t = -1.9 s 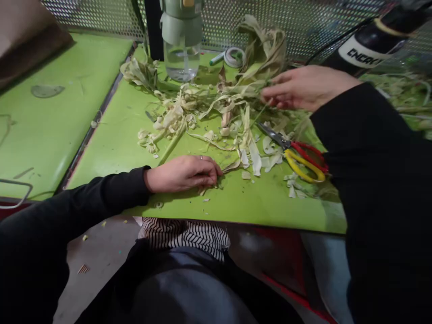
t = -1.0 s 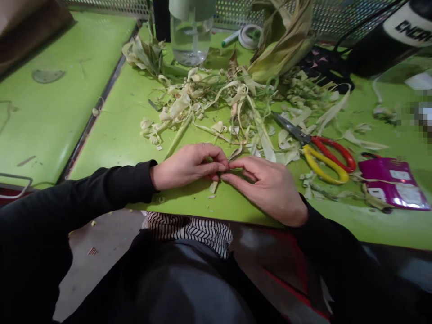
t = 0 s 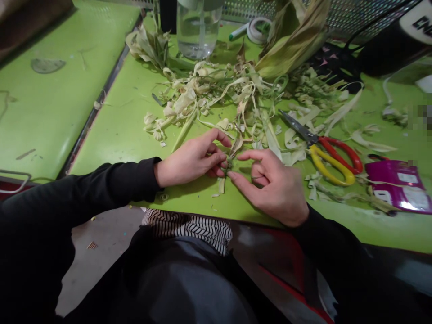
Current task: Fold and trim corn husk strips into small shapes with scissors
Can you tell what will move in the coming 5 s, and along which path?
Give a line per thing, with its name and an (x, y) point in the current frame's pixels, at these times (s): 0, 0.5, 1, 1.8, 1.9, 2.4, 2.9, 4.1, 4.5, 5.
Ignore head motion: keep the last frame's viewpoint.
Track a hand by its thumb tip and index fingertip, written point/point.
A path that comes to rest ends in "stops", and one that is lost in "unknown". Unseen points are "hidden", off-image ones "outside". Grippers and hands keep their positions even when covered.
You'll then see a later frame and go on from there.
small folded corn husk piece: (227, 165) (228, 169) (230, 170) (232, 169) (231, 169) (233, 170) (235, 167) (237, 170) (235, 161) (237, 179)
left hand: (227, 156)/(229, 150) (224, 170)/(231, 161) (230, 169)/(228, 169) (233, 159)/(231, 161) (233, 161)/(230, 163) (227, 171)/(234, 164) (226, 165)/(231, 160) (226, 161)/(222, 163) (223, 162)/(218, 166) (235, 169)/(228, 173)
right hand: (228, 170)/(234, 160) (235, 169)/(233, 172) (227, 185)/(231, 173) (238, 172)/(232, 170) (237, 171)/(229, 168) (236, 165)/(238, 165) (234, 176)/(231, 176) (244, 174)/(242, 178) (249, 166)/(250, 171) (250, 171)/(251, 185)

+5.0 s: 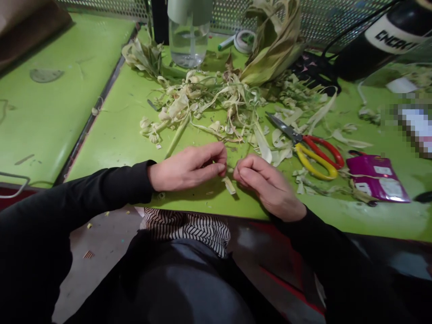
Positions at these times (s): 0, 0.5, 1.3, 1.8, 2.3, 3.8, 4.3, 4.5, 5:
small folded corn husk piece: (228, 176) (232, 178) (219, 175) (226, 153) (228, 154) (224, 152) (233, 142) (229, 134) (228, 144)
left hand: (225, 167)/(220, 170) (228, 164)/(224, 171) (227, 166)/(221, 165) (231, 154)/(215, 146) (232, 156)/(213, 150) (211, 143)/(222, 128) (228, 156)/(234, 133) (225, 146)/(217, 136) (229, 155)/(222, 146)
right hand: (239, 168)/(241, 181) (238, 169)/(242, 183) (219, 153)/(218, 157) (228, 154)/(225, 145) (233, 148)/(233, 153) (230, 161)/(235, 167) (244, 129)/(245, 135) (241, 128)/(239, 119) (227, 134)/(233, 144)

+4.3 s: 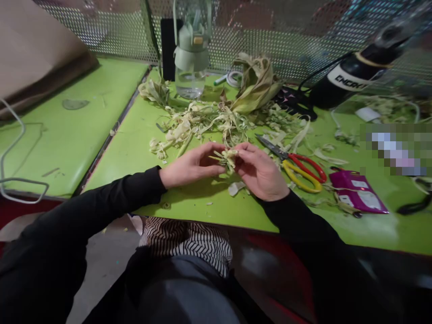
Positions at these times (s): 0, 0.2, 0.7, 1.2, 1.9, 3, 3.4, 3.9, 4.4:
small folded corn husk piece: (227, 159) (224, 153) (224, 161) (220, 163) (220, 162) (217, 156) (218, 150) (219, 150) (215, 155)
left hand: (224, 171)/(228, 152) (221, 163)/(214, 154) (224, 170)/(219, 163) (222, 156)/(214, 161) (220, 160)/(212, 159) (218, 155)/(211, 148) (217, 151)/(213, 146) (222, 153)/(216, 146) (226, 162)/(213, 158)
right hand: (236, 150)/(237, 154) (233, 149)/(231, 142) (222, 153)/(228, 161) (220, 161)/(222, 159) (220, 159)/(222, 157) (250, 163)/(252, 161) (301, 180)/(303, 173) (260, 164)/(258, 161) (219, 162)/(231, 175)

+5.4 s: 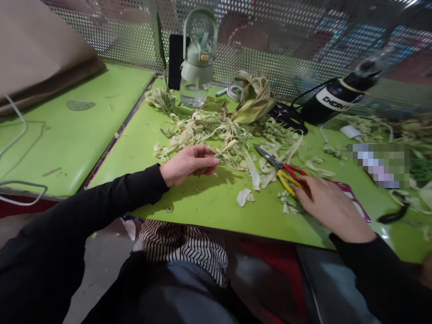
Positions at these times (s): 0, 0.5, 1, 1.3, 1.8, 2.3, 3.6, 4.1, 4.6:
small folded corn husk piece: (219, 157) (215, 148) (219, 151) (219, 152) (219, 153) (218, 152) (213, 143) stops
scissors with red and yellow handles: (281, 168) (311, 162) (267, 177) (263, 178) (266, 179) (269, 178) (257, 188) (258, 190) (261, 187)
left hand: (219, 160)/(213, 157) (216, 153)/(210, 151) (221, 157)/(214, 152) (222, 160)/(215, 154) (223, 162)/(215, 154) (220, 159)/(213, 153) (215, 150)/(212, 138) stops
right hand: (296, 183)/(296, 178) (302, 178)/(305, 172) (259, 192)/(263, 178) (257, 191)/(258, 184) (259, 192)/(262, 189) (264, 187)/(268, 190) (261, 198)/(243, 203) (264, 201)/(247, 210) (274, 199)/(249, 205)

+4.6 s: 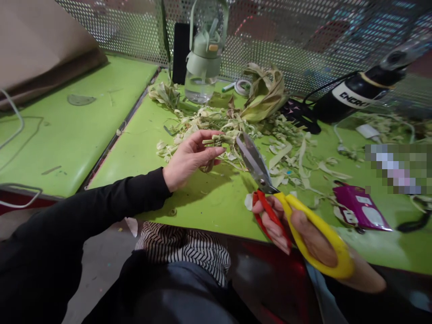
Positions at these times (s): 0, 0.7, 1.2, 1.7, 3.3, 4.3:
scissors with red and yellow handles: (273, 193) (256, 193) (256, 192) (256, 193) (268, 194) (251, 197)
left hand: (223, 149)/(221, 136) (222, 149)/(220, 136) (225, 154)/(222, 142) (225, 155)/(217, 145) stops
right hand: (289, 207)/(257, 211) (266, 207)/(240, 208) (267, 202)/(241, 208) (261, 204)/(242, 212) (279, 211)/(251, 212) (273, 212)/(236, 215)

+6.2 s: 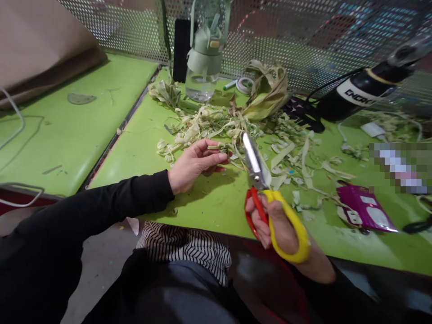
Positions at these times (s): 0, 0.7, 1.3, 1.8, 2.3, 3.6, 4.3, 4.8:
small folded corn husk piece: (223, 148) (219, 146) (227, 156) (232, 161) (244, 184) (234, 187) (234, 164) (254, 139)
scissors with red and yellow handles: (262, 190) (276, 189) (276, 175) stops
left hand: (227, 155)/(219, 149) (225, 151)/(216, 142) (234, 163)/(225, 150) (229, 156)/(224, 161) (245, 180)/(226, 185) (242, 191)/(237, 184) (233, 164)/(226, 164) (258, 140)/(252, 145)
right hand: (270, 199)/(249, 210) (263, 200)/(269, 198) (233, 156)/(232, 155) (235, 158)/(236, 159) (246, 181)/(257, 195) (238, 189)/(247, 202) (236, 170)/(234, 171) (258, 125)/(253, 124)

